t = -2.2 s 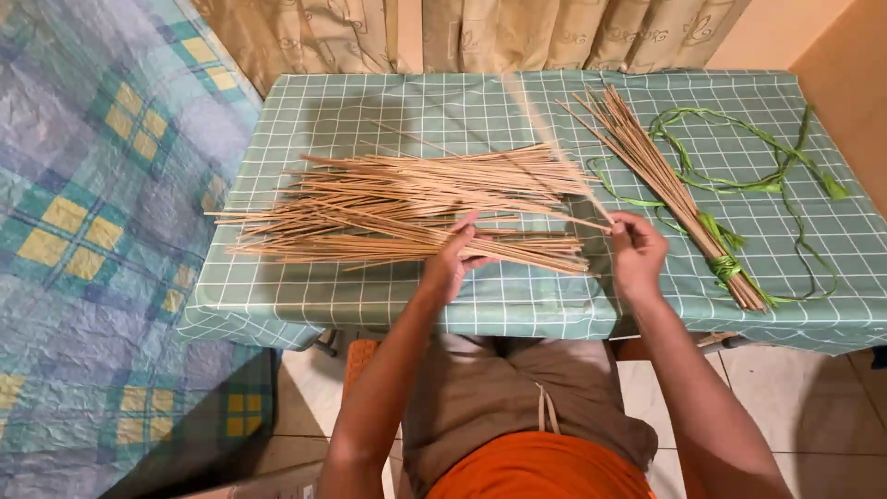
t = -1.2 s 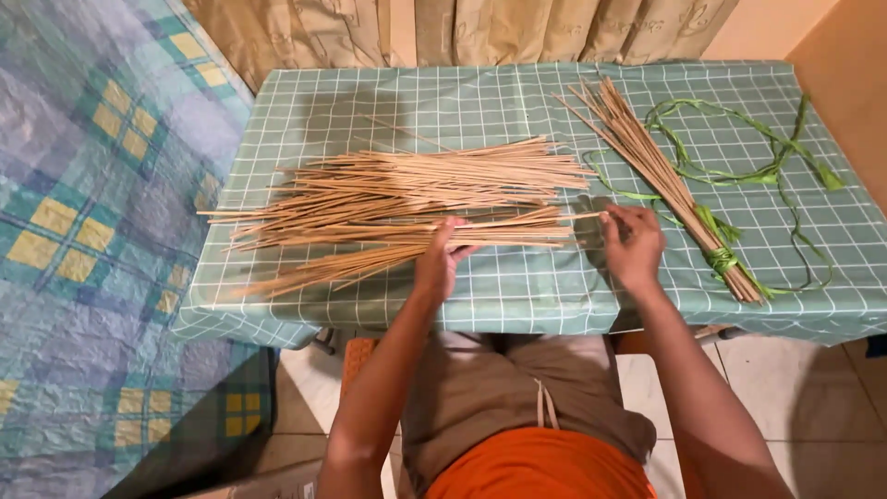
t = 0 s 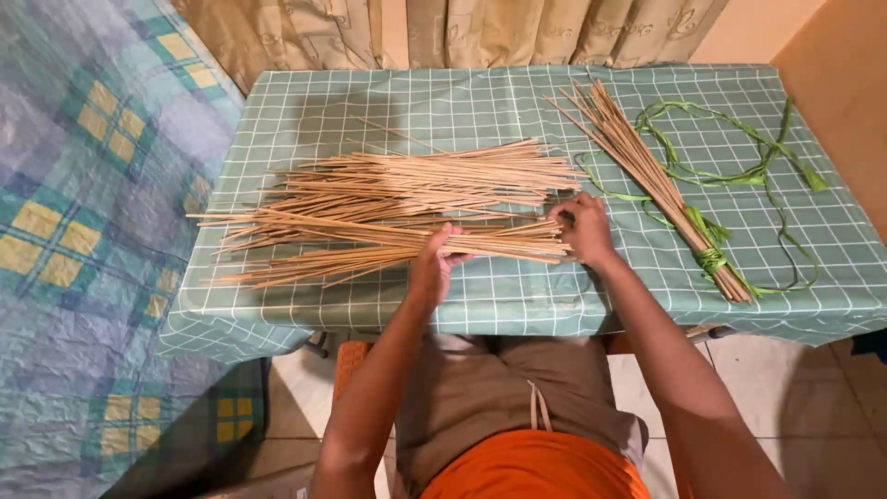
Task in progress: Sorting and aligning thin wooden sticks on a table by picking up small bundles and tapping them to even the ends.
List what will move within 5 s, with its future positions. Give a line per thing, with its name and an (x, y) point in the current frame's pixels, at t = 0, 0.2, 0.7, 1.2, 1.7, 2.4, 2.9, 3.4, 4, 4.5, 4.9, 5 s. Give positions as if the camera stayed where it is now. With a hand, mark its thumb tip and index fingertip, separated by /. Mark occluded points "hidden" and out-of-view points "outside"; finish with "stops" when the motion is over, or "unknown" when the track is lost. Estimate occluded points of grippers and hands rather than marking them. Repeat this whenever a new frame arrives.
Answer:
thin wooden stick: hidden hidden hidden hidden hidden hidden hidden hidden hidden hidden (483, 193) (490, 174)
left hand: (445, 227)/(458, 232) (448, 225)/(460, 226) (452, 222)/(450, 203) (444, 221)/(444, 227) (435, 219)/(447, 226) (453, 223)/(453, 207) (443, 220)/(451, 224) (430, 217)/(443, 224) (427, 218)/(442, 223) (431, 222)/(446, 220) (444, 230)/(458, 224) (446, 230)/(457, 218)
right hand: (558, 226)/(553, 215) (590, 194)/(586, 194) (595, 212)/(608, 202) (572, 216)/(565, 223) (556, 247)/(556, 235) (581, 227)/(579, 225) (571, 233)/(556, 215) (566, 243)/(545, 212) (505, 247)/(506, 241) (563, 232)/(553, 222) (618, 201)/(630, 180) (617, 203)/(633, 179)

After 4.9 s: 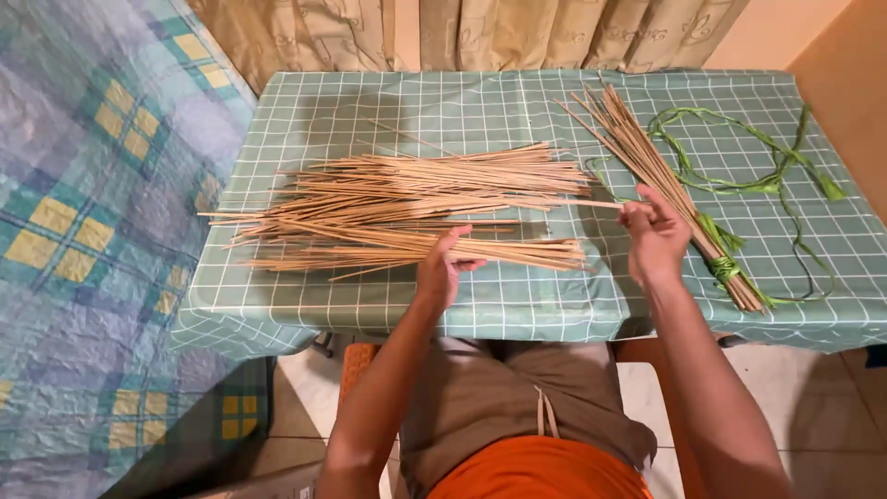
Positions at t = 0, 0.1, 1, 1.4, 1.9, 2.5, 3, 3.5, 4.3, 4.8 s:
thin wooden stick: (492, 195) (500, 176) hidden hidden hidden hidden hidden hidden hidden hidden
thin wooden stick: hidden hidden hidden hidden (464, 196) (467, 218) hidden hidden hidden hidden
left hand: (453, 232)/(466, 226) (454, 232)/(466, 220) (451, 227)/(451, 229) (451, 228)/(449, 231) (450, 227)/(451, 226) (453, 226)/(455, 208) (453, 224)/(453, 227) (454, 225)/(455, 229) (451, 225)/(460, 232) (456, 224)/(463, 212)
right hand: (629, 206)/(642, 185) (628, 208)/(645, 185) (569, 211)/(565, 202) (560, 228)/(548, 204) (572, 203)/(568, 203) (612, 224)/(607, 228) (590, 235)/(592, 228) (586, 243)/(578, 222) (561, 216)/(558, 209) (613, 208)/(614, 203)

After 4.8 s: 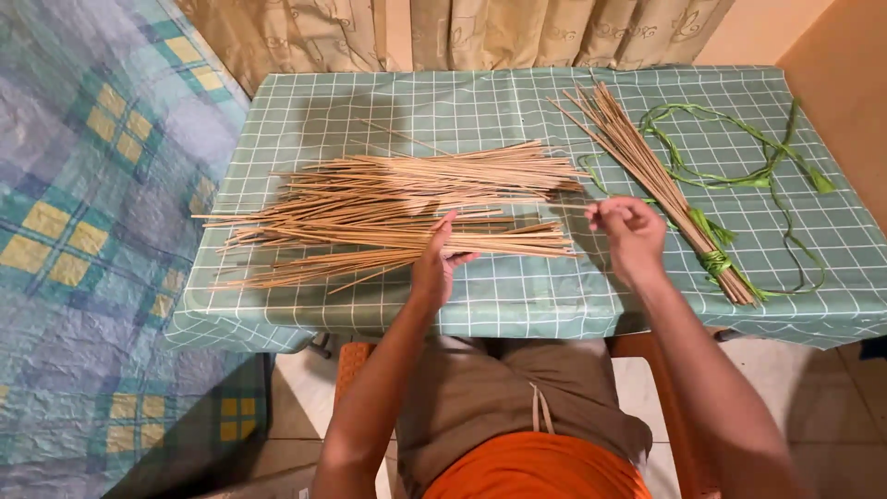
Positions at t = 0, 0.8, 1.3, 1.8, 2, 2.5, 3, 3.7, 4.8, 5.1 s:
left hand: (448, 225)/(455, 213) (439, 220)/(454, 214) (446, 224)/(459, 223) (441, 226)/(456, 225) (440, 225)/(456, 226) (439, 225)/(456, 225) (441, 225)/(460, 223) (443, 224)/(461, 222) (437, 204)/(461, 234) (444, 199)/(453, 238)
right hand: (603, 206)/(604, 201) (585, 228)/(603, 210) (571, 231)/(578, 213) (544, 212)/(535, 196) (538, 207)/(533, 197) (542, 208)/(537, 200) (599, 197)/(594, 194) (576, 229)/(571, 224) (589, 191)/(565, 198) (634, 224)/(577, 206)

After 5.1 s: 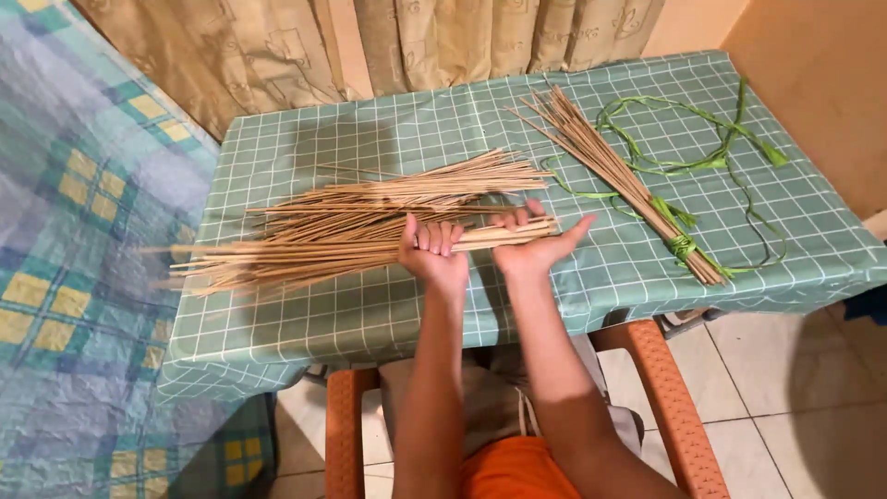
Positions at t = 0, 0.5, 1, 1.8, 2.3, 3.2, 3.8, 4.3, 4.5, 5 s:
untied bundle of thin wooden sticks: (371, 252) (374, 248) (367, 263) (363, 268) stops
thin wooden stick: hidden hidden hidden (434, 202) (424, 232) hidden hidden hidden hidden hidden
left hand: (408, 216)/(422, 252) (439, 222)/(467, 213) (410, 246)/(429, 246) (418, 249)/(427, 227) (419, 249)/(426, 223) (405, 245)/(423, 240) (408, 245)/(423, 242) (411, 245)/(426, 241) (414, 245)/(427, 243) (403, 243)/(420, 238)
right hand: (591, 217)/(535, 207) (574, 214)/(559, 228) (553, 181)/(549, 176) (541, 203)/(530, 196) (543, 229)/(531, 224) (544, 216)/(536, 222) (530, 227)/(519, 227) (528, 222)/(522, 214) (517, 217)/(507, 212) (538, 221)/(544, 202)

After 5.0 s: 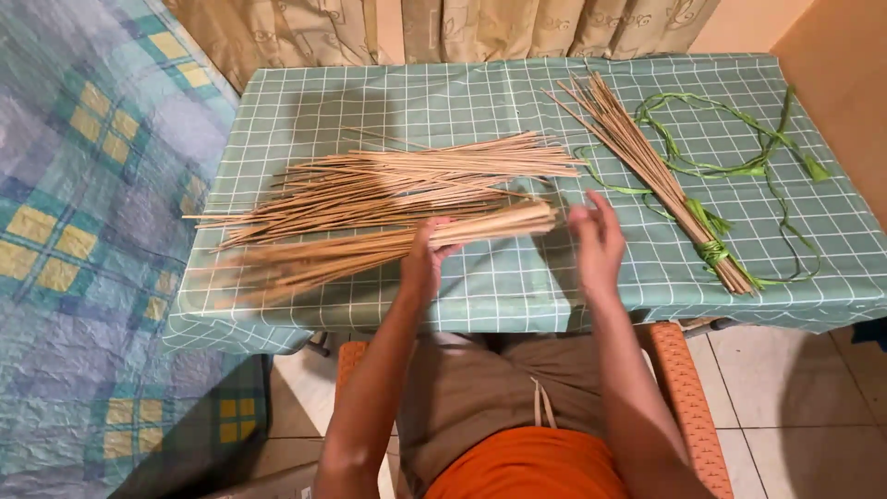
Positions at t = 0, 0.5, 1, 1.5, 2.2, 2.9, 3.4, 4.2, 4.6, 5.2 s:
thin wooden stick: hidden hidden hidden hidden (472, 183) (425, 223) hidden hidden hidden hidden
left hand: (431, 221)/(448, 217) (439, 225)/(451, 222) (416, 216)/(448, 222) (422, 221)/(439, 210) (420, 217)/(431, 198) (426, 219)/(445, 221) (423, 219)/(441, 228) (426, 220)/(446, 228) (423, 221)/(444, 223) (430, 224)/(432, 201)
right hand: (580, 212)/(588, 194) (533, 184)/(521, 187) (553, 199)/(533, 210) (575, 176)/(560, 171) (579, 192)/(579, 192) (561, 215)/(564, 209) (574, 233)/(552, 197) (533, 198)/(525, 197) (623, 183)/(624, 180) (612, 206)/(614, 208)

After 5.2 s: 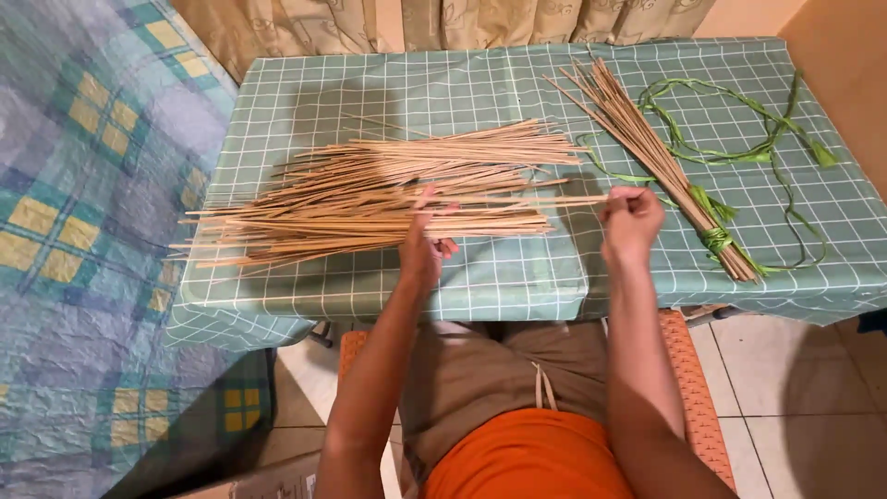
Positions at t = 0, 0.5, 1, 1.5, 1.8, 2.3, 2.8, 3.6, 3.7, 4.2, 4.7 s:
left hand: (430, 213)/(432, 190) (422, 208)/(431, 214) (422, 207)/(433, 212) (418, 207)/(430, 212) (423, 208)/(437, 217) (424, 206)/(455, 210) (421, 214)/(445, 209) (422, 204)/(444, 199) (426, 208)/(445, 201) (423, 210)/(435, 195) (424, 212)/(435, 196)
right hand: (614, 193)/(616, 195) (542, 205)/(558, 203) (561, 199)/(547, 202) (514, 217)/(529, 201) (546, 158)/(528, 173) (558, 190)/(535, 194) (567, 189)/(586, 162) (523, 226)/(535, 212) (515, 230)/(528, 215) (520, 226)/(543, 198) (601, 180)/(604, 179)

